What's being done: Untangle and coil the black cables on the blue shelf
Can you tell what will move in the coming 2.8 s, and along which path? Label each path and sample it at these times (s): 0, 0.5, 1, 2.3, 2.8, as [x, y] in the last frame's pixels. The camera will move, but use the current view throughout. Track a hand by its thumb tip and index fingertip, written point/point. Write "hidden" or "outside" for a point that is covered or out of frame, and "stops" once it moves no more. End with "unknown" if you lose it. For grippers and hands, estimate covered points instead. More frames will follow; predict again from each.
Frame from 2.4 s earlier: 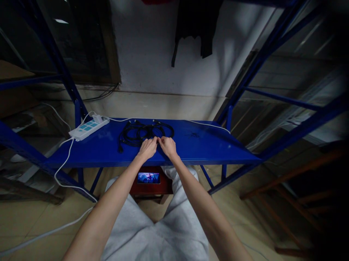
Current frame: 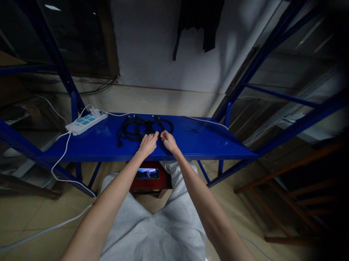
coiled black cable: [151, 130] [150, 131] [150, 131] [161, 131] [161, 128]
left hand: [156, 139]/[158, 135] [156, 139]/[158, 137] [157, 139]/[157, 138] [166, 141]/[165, 141] [168, 132]/[162, 133]
right hand: [164, 138]/[162, 137] [164, 136]/[162, 134] [167, 131]/[166, 132] [216, 138]/[217, 138] [216, 138]/[217, 138]

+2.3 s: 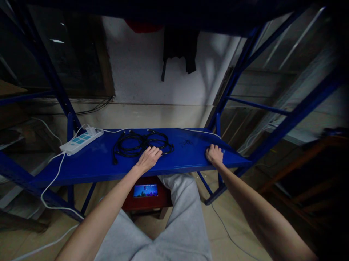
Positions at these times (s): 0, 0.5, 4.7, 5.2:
left hand: [160, 155]/[160, 155] [161, 147]/[156, 147] [109, 148]/[108, 143] [109, 147]/[108, 143]

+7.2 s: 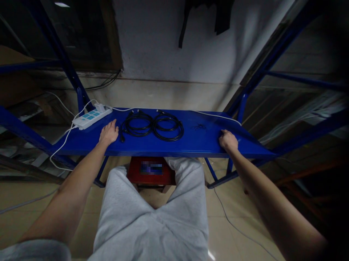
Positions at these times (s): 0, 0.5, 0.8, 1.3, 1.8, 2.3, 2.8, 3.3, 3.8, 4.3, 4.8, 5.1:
coiled black cable: [167, 129] [167, 129] [167, 129] [167, 129] [167, 129] [167, 129] [167, 129] [168, 128] [169, 122] [163, 113] [152, 114] [152, 117]
left hand: [117, 127]/[115, 120] [117, 127]/[114, 120] [117, 127]/[115, 122] [117, 127]/[117, 124] [117, 128]/[118, 124] [118, 127]/[119, 121] [121, 125]/[120, 115] [120, 124]/[119, 117] [121, 118]/[114, 106] [157, 101]/[148, 107] [143, 103]/[135, 108] [146, 121]/[139, 123]
right hand: [222, 136]/[221, 130] [222, 136]/[221, 130] [222, 136]/[221, 130] [222, 136]/[221, 130] [222, 136]/[221, 130] [221, 134]/[220, 127] [211, 129]/[212, 121] [156, 136]/[160, 135] [165, 121]/[167, 117] [156, 98]/[161, 96] [155, 110]/[166, 112] [163, 121]/[164, 122]

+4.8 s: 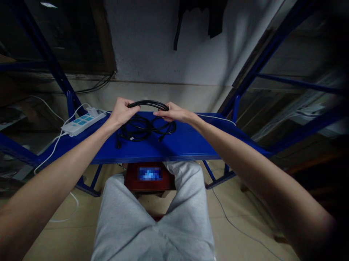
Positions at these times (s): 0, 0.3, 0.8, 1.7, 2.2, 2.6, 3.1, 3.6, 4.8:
coiled black cable: [149, 117] [149, 120] [151, 127] [152, 130] stops
left hand: [140, 107]/[131, 112] [144, 125]/[136, 127] [146, 139]/[142, 137] [157, 141]/[152, 143] stops
right hand: [153, 114]/[164, 116] [161, 124]/[162, 125] [162, 133]/[164, 132] [185, 129]/[179, 121] [196, 129]/[200, 130] [197, 132]/[198, 133] [206, 130]/[203, 129] [196, 127]/[197, 128] [201, 128]/[199, 126]

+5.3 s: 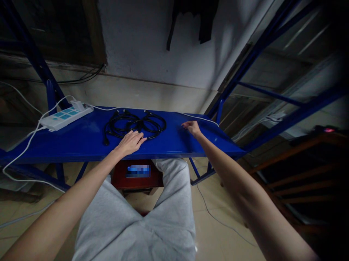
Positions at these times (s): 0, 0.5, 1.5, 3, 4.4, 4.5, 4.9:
coiled black cable: [143, 128] [142, 129] [137, 128] [135, 129] [141, 127] stops
thin black twist tie: [183, 126] [186, 113] [151, 136] [145, 140] [147, 136] stops
left hand: [146, 139]/[141, 141] [146, 139]/[142, 141] [145, 137]/[140, 139] [140, 141]/[141, 137] [149, 138]/[148, 139] stops
right hand: [183, 124]/[182, 125] [186, 105]/[188, 106] [156, 134]/[154, 137] [148, 138]/[147, 139] [147, 137]/[149, 136] stops

